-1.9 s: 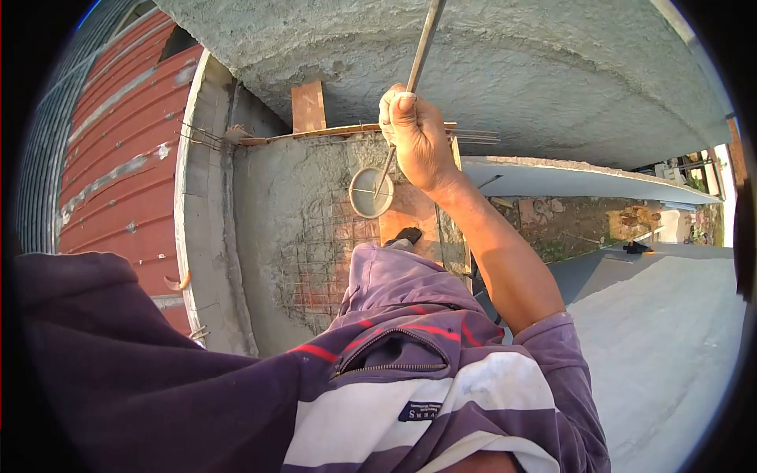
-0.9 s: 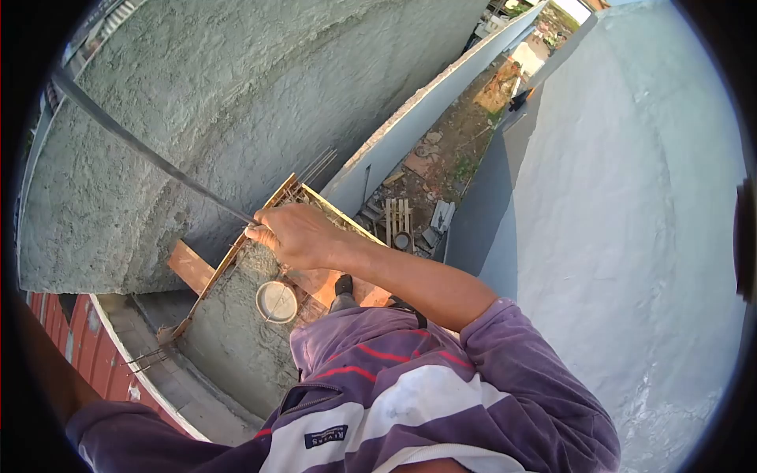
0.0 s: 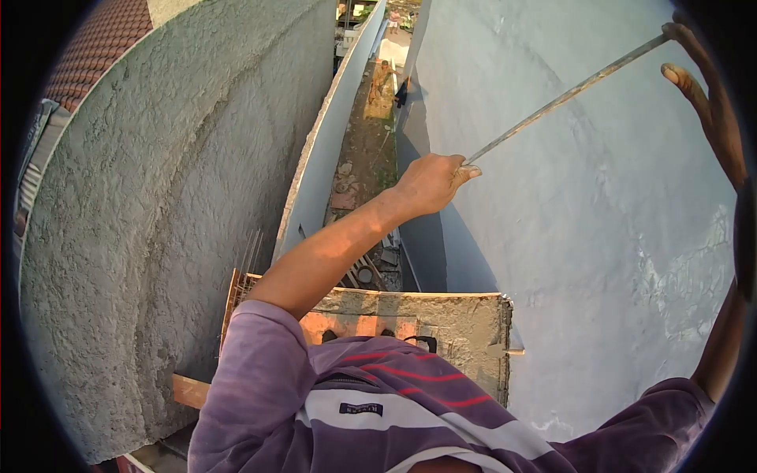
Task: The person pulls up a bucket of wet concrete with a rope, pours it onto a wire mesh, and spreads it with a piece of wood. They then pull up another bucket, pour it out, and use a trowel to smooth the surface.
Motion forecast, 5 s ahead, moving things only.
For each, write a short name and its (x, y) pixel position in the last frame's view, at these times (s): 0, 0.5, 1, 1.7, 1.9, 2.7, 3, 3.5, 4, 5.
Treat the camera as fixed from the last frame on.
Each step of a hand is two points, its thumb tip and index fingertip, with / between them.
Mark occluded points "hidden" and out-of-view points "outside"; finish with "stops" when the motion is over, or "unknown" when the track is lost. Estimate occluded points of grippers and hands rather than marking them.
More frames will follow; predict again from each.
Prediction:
long hooked metal rod: (497, 143) (466, 239) (440, 256) (421, 263) (413, 260) (381, 260) (387, 258) (400, 235) (397, 244) (410, 195)
orange bucket with wire handle: (364, 276) (364, 276) (364, 276) (364, 276) (364, 276) (364, 276) (364, 276) (363, 245) (361, 256) (380, 217)
left hand: (476, 173)/(455, 178) (423, 263)/(414, 255) (391, 265)/(385, 253) (283, 362)/(269, 353) (314, 350)/(303, 340) (332, 350)/(319, 336) (335, 350)/(322, 337) (333, 347)/(321, 336) (289, 386)/(283, 385) (348, 296)/(341, 292)
right hand: (663, 63)/(676, 52) (637, 195)/(656, 189) (530, 248)/(545, 250) (448, 265)/(450, 274) (434, 263)/(435, 270) (394, 261)/(392, 265) (399, 257)/(398, 260) (426, 224)/(429, 219) (415, 236)/(415, 233) (438, 171)/(436, 166)

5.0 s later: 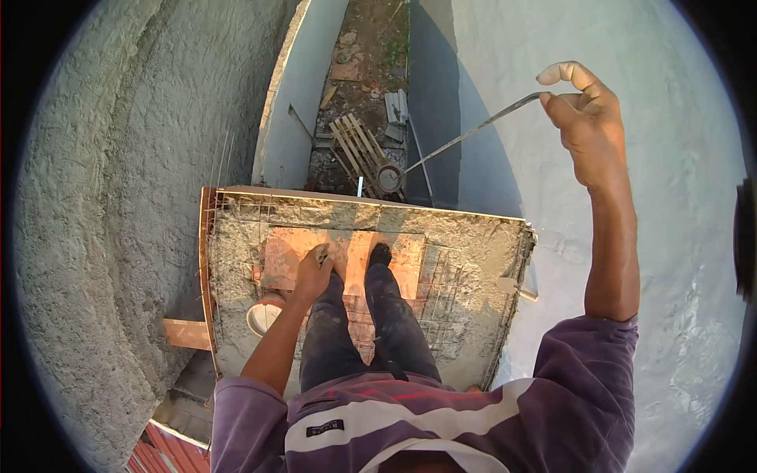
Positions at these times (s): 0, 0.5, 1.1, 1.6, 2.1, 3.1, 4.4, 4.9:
long hooked metal rod: (467, 134) hidden hidden (89, 409) (102, 362) (626, 282) (644, 341) (607, 357)
orange bucket with wire handle: (389, 179) (517, 427) hidden outside (262, 255) stops

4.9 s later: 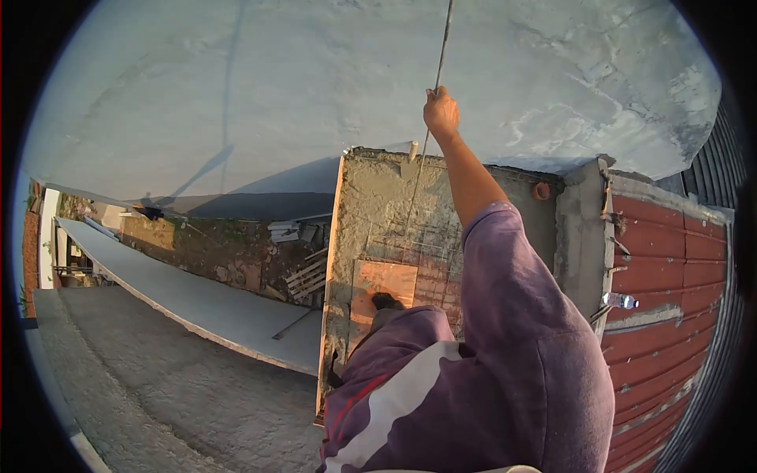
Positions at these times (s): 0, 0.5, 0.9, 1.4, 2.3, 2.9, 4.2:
long hooked metal rod: (439, 77) (428, 107) (429, 117) stops
left hand: (298, 401)/(301, 400) (274, 406)/(277, 405) (297, 395)/(297, 393) (298, 396)/(294, 392) (335, 446)/(335, 444) outside (253, 415)/(245, 405)
right hand: (428, 91)/(435, 98) (435, 129)/(450, 126) (445, 326)/(452, 317) (457, 250)/(461, 248) (407, 266)/(412, 261) (321, 348)/(322, 343) (441, 292)/(445, 274)

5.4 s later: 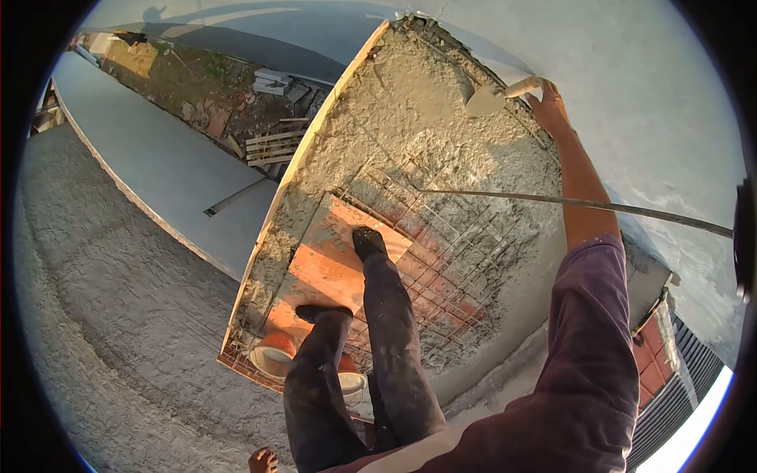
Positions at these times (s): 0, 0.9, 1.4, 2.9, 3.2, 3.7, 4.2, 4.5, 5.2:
steel trowel with pale handle: (493, 99) (541, 247) hidden (231, 425) (255, 452) (279, 435) (286, 439) (281, 435) (268, 429)
left hand: (267, 452)/(268, 448) (275, 444)/(277, 440) (277, 468)/(279, 463) (452, 444)/(454, 434) (445, 443)/(445, 433) (460, 456)/(462, 444) (447, 460)/(448, 447) outside/(448, 459) outside/(428, 463)
right hand: (527, 94)/(538, 75) (529, 286)/(530, 288) (493, 365)/(500, 364) (238, 452)/(225, 447) outside (271, 462)/(262, 456) (280, 466)/(270, 458) (277, 460)/(266, 452) (266, 456)/(253, 446)

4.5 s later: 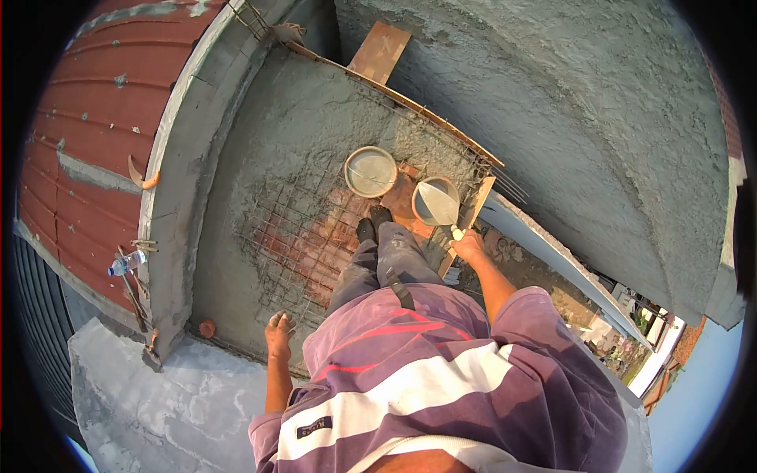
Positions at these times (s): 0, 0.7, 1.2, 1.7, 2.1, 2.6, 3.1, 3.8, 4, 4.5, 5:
orange bucket with wire handle: (435, 201) (435, 201) (435, 201) (429, 202) (439, 216) (399, 154) (384, 128) (399, 129) (416, 134) (451, 148) (480, 166)
steel trowel with pale handle: (442, 209) (456, 223) (447, 197) (441, 164) (498, 125) (428, 75) (404, 73) (427, 78) (444, 83) (479, 97) (511, 119)
left hand: (284, 316)/(284, 312) (290, 282)/(288, 279) (319, 265)/(314, 266) (337, 250)/(334, 251) (392, 196)/(407, 203) (356, 150)/(374, 146) (357, 126)/(373, 125) (372, 119)/(388, 125) (390, 122)/(401, 133) (427, 136)/(431, 147) (462, 146)/(461, 159)
right hand: (451, 243)/(461, 236) (457, 262)/(469, 254) (446, 227)/(451, 223) (431, 194)/(437, 195) (474, 187)/(486, 180) (430, 118)/(433, 111) (409, 93)/(410, 95) (429, 98)/(430, 100) (443, 107)/(447, 109) (473, 126)/(480, 125) (503, 144)/(509, 143)

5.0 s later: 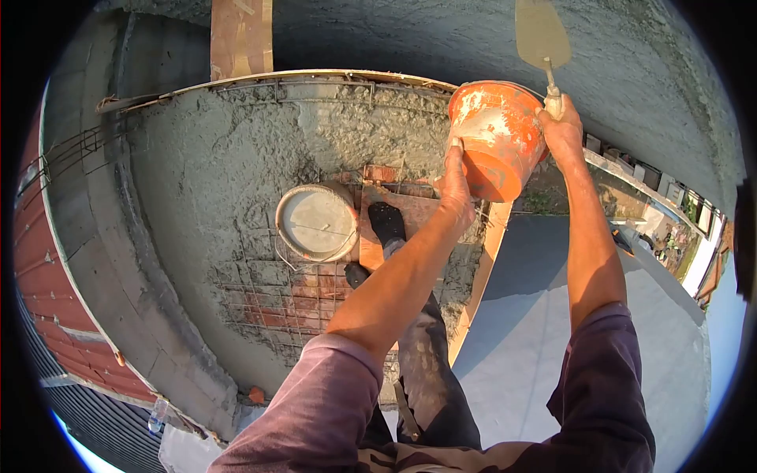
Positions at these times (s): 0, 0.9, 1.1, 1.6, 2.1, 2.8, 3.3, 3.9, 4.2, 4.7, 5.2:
orange bucket with wire handle: (497, 137) (532, 176) (516, 163) (445, 135) (565, 227) hidden hidden hidden hidden hidden hidden
steel trowel with pale handle: (543, 41) (630, 163) (602, 181) (531, 148) (629, 197) (459, 280) (381, 244) (340, 272) (329, 264) (315, 256) (313, 259)
left hand: (452, 143)/(459, 155) (529, 206)/(486, 182) (520, 226)/(490, 162) (379, 212)/(350, 184) (290, 328)/(274, 311) (349, 385)/(327, 366) (374, 386)/(351, 364) (378, 389)/(354, 369) stops
right hand: (541, 107)/(553, 100) (580, 190)/(585, 188) (553, 188)/(555, 183) (482, 169)/(486, 174) (599, 245)/(613, 242) (456, 335)/(471, 327) (394, 302)/(408, 289) (371, 301)/(377, 290) (354, 286)/(359, 282) (349, 279)/(351, 266) (344, 276)/(342, 262)

